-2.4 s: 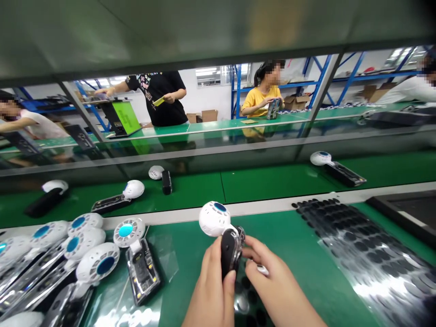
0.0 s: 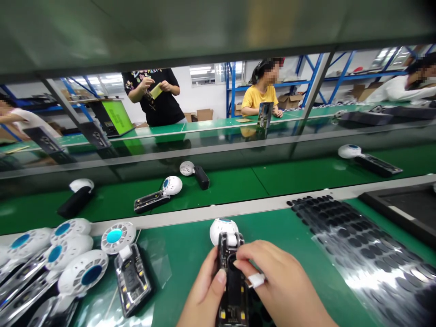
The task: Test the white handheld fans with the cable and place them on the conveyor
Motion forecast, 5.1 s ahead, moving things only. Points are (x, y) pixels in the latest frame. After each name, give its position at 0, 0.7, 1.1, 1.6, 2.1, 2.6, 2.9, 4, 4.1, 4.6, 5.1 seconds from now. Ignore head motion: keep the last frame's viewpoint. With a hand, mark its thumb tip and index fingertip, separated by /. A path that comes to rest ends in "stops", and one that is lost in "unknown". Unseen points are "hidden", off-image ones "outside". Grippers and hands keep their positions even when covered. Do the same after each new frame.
white handheld fan with black handle: (231, 271) (229, 265) (216, 265) (218, 265) (215, 270) (155, 198) (180, 171) (192, 173) stops
white handheld fan with black handle: (197, 174) (197, 174) (197, 174) (197, 174) (197, 174) (197, 174) (197, 174) (200, 237) (199, 245) (215, 246) (212, 243)
white cable plug: (256, 280) (260, 264) (262, 256) (237, 270) (235, 269) (262, 207) (272, 186) (262, 261) (253, 262) (252, 260) (239, 239)
left hand: (220, 267)/(220, 246) (218, 262)/(220, 244) (212, 253)/(217, 251) (208, 250)/(215, 244) (206, 250)/(211, 241) (155, 185)/(163, 185) (189, 171)/(187, 169) (211, 220)/(217, 228) (210, 233)/(213, 240) (224, 245)/(222, 236) (209, 230)/(222, 234)
right hand: (243, 260)/(236, 268) (240, 255)/(248, 250) (261, 244)/(261, 270) (240, 268)/(237, 283) (238, 264)/(238, 280) (283, 226)/(275, 237) (267, 185)/(273, 176) (263, 263)/(244, 258) (259, 263)/(243, 262) (258, 267)/(244, 269) (230, 242)/(225, 248)

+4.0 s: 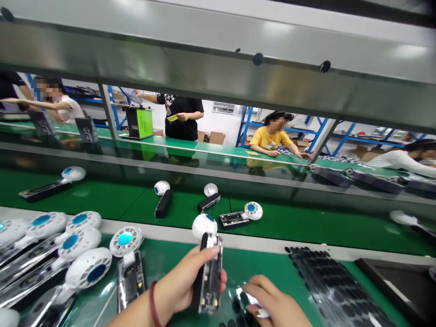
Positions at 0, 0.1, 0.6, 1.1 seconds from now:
white handheld fan with black handle: (208, 262) (206, 269) (217, 271) (215, 266)
white cable plug: (255, 305) (246, 304) (246, 302) (239, 274)
left hand: (219, 247)/(222, 257) (217, 260)/(217, 268) (226, 276)/(223, 267) (215, 257)/(224, 264)
right hand: (256, 309)/(238, 298) (252, 308)/(236, 301) (251, 311)/(237, 310) (230, 274)/(225, 280)

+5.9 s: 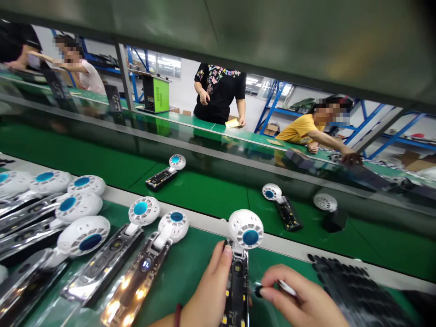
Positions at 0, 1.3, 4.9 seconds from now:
white handheld fan with black handle: (239, 268) (246, 263) (244, 182)
white cable plug: (286, 288) (256, 286) hidden
left hand: (230, 239)/(231, 236) (233, 246)/(240, 245) (298, 256)/(283, 242)
right hand: (264, 286)/(263, 292) (255, 281)/(239, 279) unknown

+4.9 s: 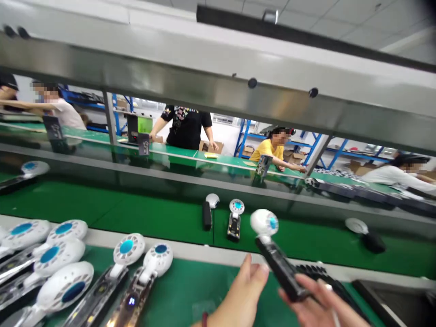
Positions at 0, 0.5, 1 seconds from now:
left hand: (260, 267)/(255, 259) (221, 278)/(226, 279) (227, 282)/(227, 278)

